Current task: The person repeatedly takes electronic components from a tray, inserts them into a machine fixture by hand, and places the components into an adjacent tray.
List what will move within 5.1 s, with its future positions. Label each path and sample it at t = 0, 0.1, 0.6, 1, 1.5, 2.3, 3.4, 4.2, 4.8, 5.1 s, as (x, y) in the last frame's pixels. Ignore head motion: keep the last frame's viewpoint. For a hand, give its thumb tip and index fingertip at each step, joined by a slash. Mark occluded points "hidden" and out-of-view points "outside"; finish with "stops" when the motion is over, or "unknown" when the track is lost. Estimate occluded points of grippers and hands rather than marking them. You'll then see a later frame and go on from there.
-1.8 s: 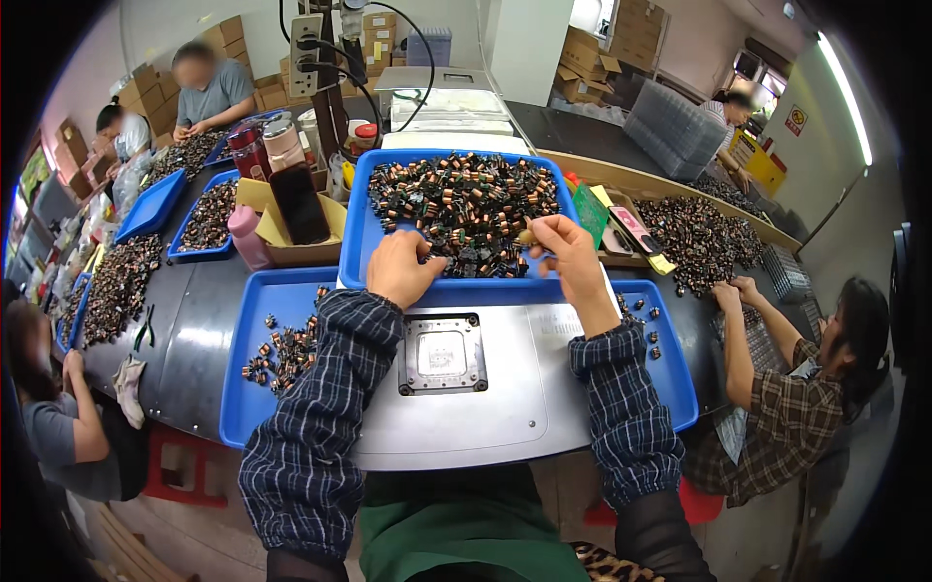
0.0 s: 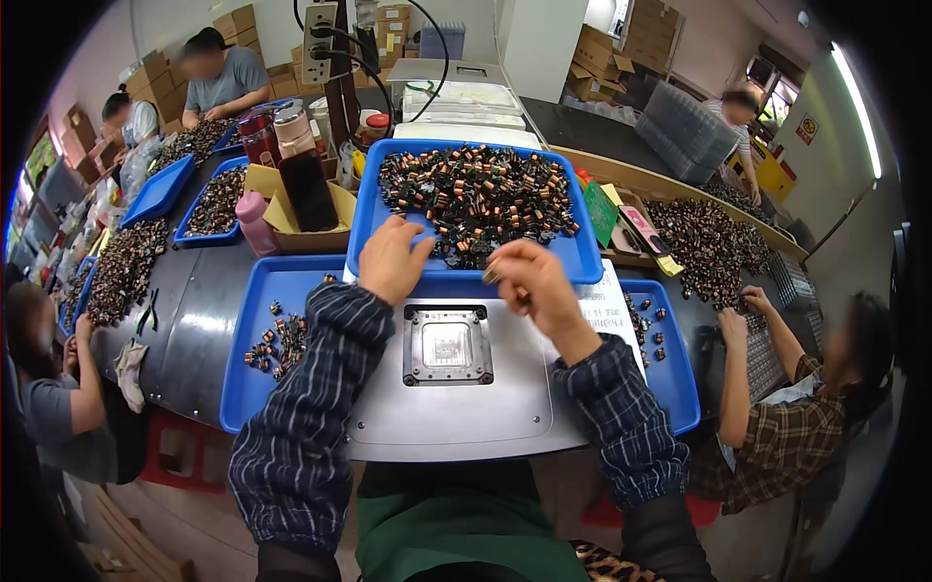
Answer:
copper coil component: (492, 275) (543, 257) hidden hidden hidden hidden hidden hidden hidden hidden
copper coil component: hidden hidden (430, 248) (430, 304) (454, 345) (330, 315) hidden hidden hidden hidden
copper coil component: hidden hidden (537, 250) (582, 225) (489, 278) (448, 340) hidden hidden hidden hidden
copper coil component: hidden hidden hidden hidden hidden hidden (438, 321) (327, 324) hidden hidden
copper coil component: hidden hidden hidden hidden hidden hidden (526, 255) (461, 333) (549, 238) hidden
left hand: (424, 246)/(419, 235) (440, 245)/(431, 236) (432, 244)/(431, 238) (426, 310)/(435, 295) (448, 347)/(458, 340) (347, 308)/(348, 293) (439, 327)/(443, 313) (348, 316)/(349, 302) (477, 278)/(477, 240) (447, 273)/(458, 250)
right hand: (495, 276)/(491, 273) (537, 233)/(532, 237) (536, 252)/(548, 249) (592, 217)/(583, 224) (492, 283)/(485, 268) (454, 342)/(447, 332) (521, 259)/(531, 254) (461, 341)/(455, 330) (561, 249)/(562, 241) (625, 258)/(630, 248)

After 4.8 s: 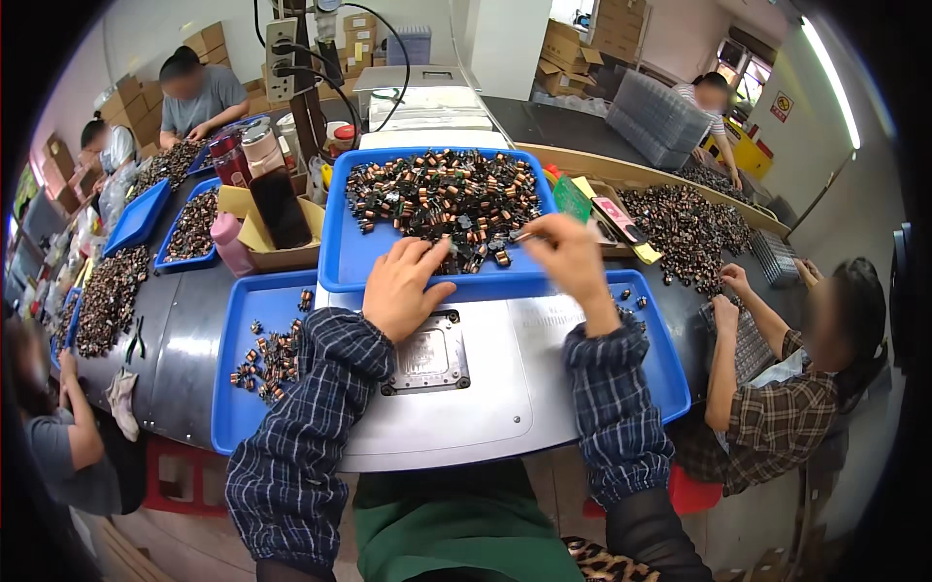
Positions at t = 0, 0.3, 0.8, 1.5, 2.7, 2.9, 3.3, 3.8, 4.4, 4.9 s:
copper coil component: hidden (422, 266) (399, 294) (402, 312) hidden hidden hidden hidden hidden hidden
copper coil component: hidden hidden (527, 246) (423, 348) hidden hidden hidden hidden hidden hidden
copper coil component: hidden hidden hidden hidden (507, 224) (538, 222) (467, 255) (433, 336) (442, 309) hidden
copper coil component: hidden hidden hidden hidden hidden hidden hidden (361, 268) (392, 303) (423, 342)
left hand: (448, 282)/(445, 245) (417, 280)/(426, 256) (401, 299)/(400, 281) (397, 325)/(403, 304) (284, 325)/(285, 303) (343, 293)/(345, 271) (396, 281)/(391, 262) (368, 269)/(370, 251) (398, 310)/(398, 291) (417, 349)/(424, 337)
right hand: (531, 246)/(532, 238) (600, 249)/(605, 239) (514, 252)/(521, 240) (427, 352)/(421, 340) (503, 221)/(509, 217) (522, 216)/(527, 211) (466, 259)/(463, 244) (438, 342)/(427, 330) (452, 303)/(445, 302) (485, 252)/(487, 252)

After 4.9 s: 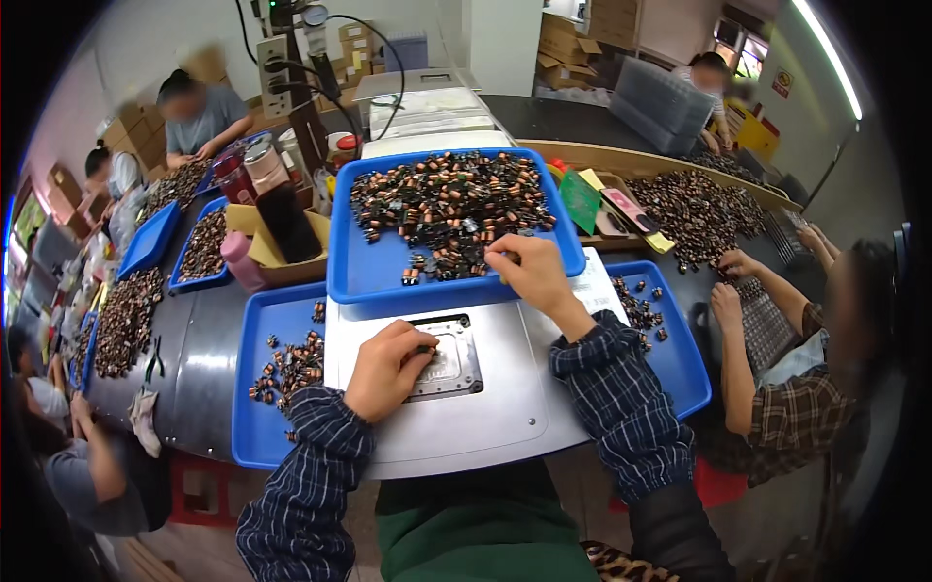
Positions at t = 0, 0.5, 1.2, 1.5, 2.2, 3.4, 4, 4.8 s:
copper coil component: hidden hidden (527, 244) (527, 239) (455, 294) (515, 248) hidden hidden
left hand: (426, 357)/(432, 345) (423, 349)/(424, 332) (263, 254)/(249, 235) (287, 298)/(283, 285) (434, 360)/(440, 348) (413, 272)/(403, 270) (406, 275)/(401, 268) (394, 279)/(401, 269)
right hand: (489, 255)/(491, 255) (501, 252)/(508, 239) (514, 251)/(526, 234) (514, 244)/(528, 233) (460, 299)/(454, 290) (522, 215)/(498, 223) (667, 206)/(658, 215) (659, 249)/(658, 248)

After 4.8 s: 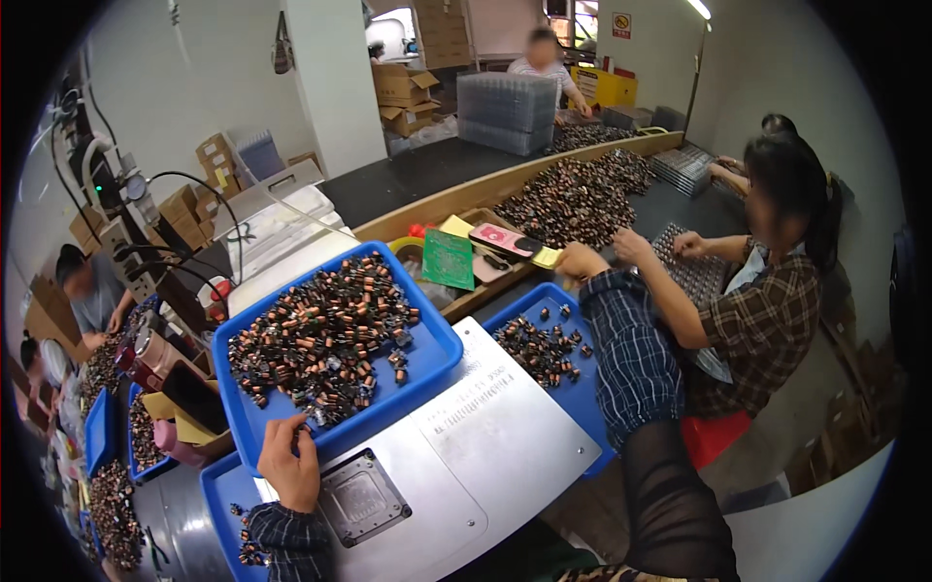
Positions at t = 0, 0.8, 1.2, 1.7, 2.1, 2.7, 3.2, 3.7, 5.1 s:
copper coil component: hidden (298, 428) (347, 490) (369, 488) (252, 534) hidden hidden hidden hidden
copper coil component: hidden (402, 356) (405, 346) (354, 429) (365, 485) hidden hidden hidden hidden
copper coil component: hidden hidden hidden hidden hidden (316, 398) (301, 417) (366, 489) hidden
copper coil component: hidden hidden hidden hidden hidden hidden (405, 344) (419, 337) (360, 472)
left hand: (299, 432)/(301, 421) (299, 434)/(294, 424) (346, 494)/(342, 481) (365, 494)/(365, 483) (260, 520)/(252, 507) (318, 407)/(307, 387) (302, 425)/(295, 412) (364, 493)/(364, 480) (304, 414)/(293, 402)
right hand: (556, 262)/(554, 261) (392, 346)/(397, 340) (403, 351)/(397, 340) (361, 429)/(348, 419) (374, 485)/(355, 481) (496, 294)/(492, 278) (404, 347)/(404, 332) (414, 344)/(407, 328) (358, 464)/(350, 459)

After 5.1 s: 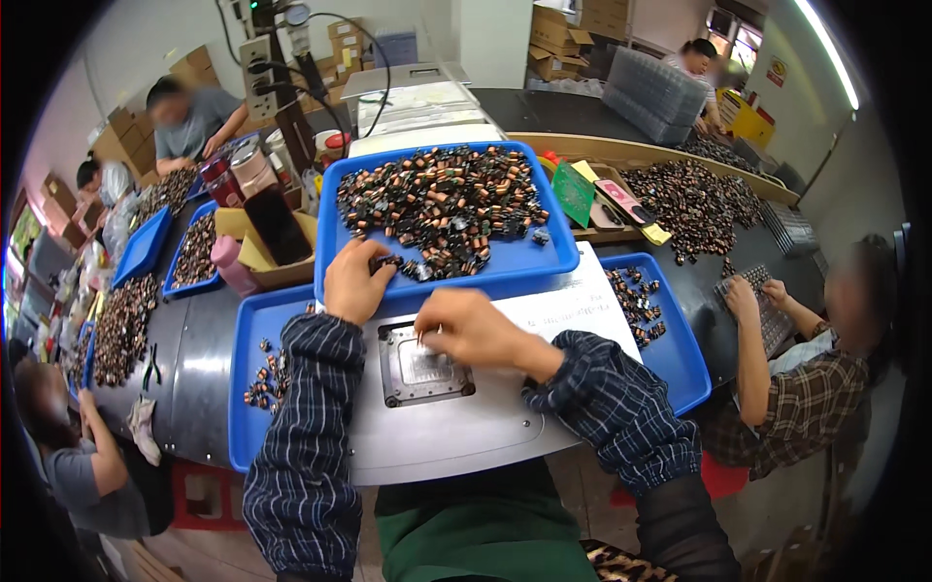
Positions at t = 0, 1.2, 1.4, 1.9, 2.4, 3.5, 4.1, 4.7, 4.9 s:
copper coil component: (383, 263) (428, 362) (411, 357) hidden hidden hidden hidden hidden hidden
copper coil component: hidden (457, 280) (428, 331) (416, 363) hidden hidden hidden hidden hidden
copper coil component: hidden hidden hidden hidden (383, 260) (335, 339) hidden hidden hidden
copper coil component: hidden hidden hidden hidden (492, 231) (429, 350) (480, 262) hidden hidden
copper coil component: hidden hidden hidden hidden hidden hidden (401, 270) (371, 309) (407, 347)
left hand: (385, 270)/(380, 255) (417, 363)/(426, 351) (400, 359)/(409, 345) (348, 298)/(348, 278) (383, 272)/(385, 252) (333, 355)/(333, 338) (412, 273)/(406, 264) (392, 308)/(387, 293) (405, 353)/(406, 340)
right hand: (430, 330)/(424, 323) (459, 287)/(450, 266) (441, 337)/(425, 322) (426, 363)/(414, 354) (491, 228)/(499, 238) (429, 354)/(424, 346) (473, 255)/(466, 248) (494, 250)/(492, 239) (489, 237)/(489, 238)

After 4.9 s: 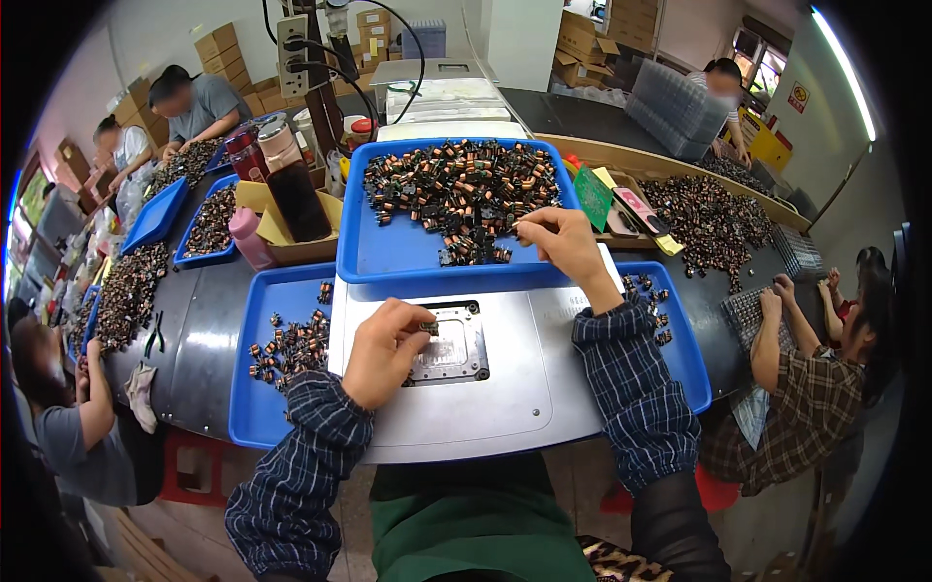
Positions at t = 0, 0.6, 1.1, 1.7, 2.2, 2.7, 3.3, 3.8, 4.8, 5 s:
copper coil component: (430, 327) (442, 337) (411, 337) hidden hidden hidden hidden hidden hidden hidden
copper coil component: (521, 233) (447, 313) (445, 331) (435, 343) hidden hidden hidden hidden hidden hidden
copper coil component: hidden hidden hidden hidden hidden (430, 258) (406, 295) (412, 308) (369, 327) hidden
copper coil component: hidden hidden hidden hidden hidden (546, 224) (446, 336) (441, 346) hidden hidden
left hand: (427, 334)/(430, 321) (439, 345)/(440, 332) (409, 340)/(410, 327) (428, 261)/(428, 233) (444, 256)/(437, 246) (430, 269)/(438, 251) (408, 303)/(408, 282) (420, 320)/(422, 295) (363, 338)/(373, 316) (314, 319)/(311, 296)
right hand: (520, 229)/(520, 230) (455, 312)/(455, 306) (454, 331)/(455, 324) (438, 346)/(447, 339) (589, 240)/(594, 236) (543, 228)/(547, 219) (449, 340)/(439, 323) (449, 346)/(443, 337) (522, 251)/(530, 239) (526, 237)/(531, 232)

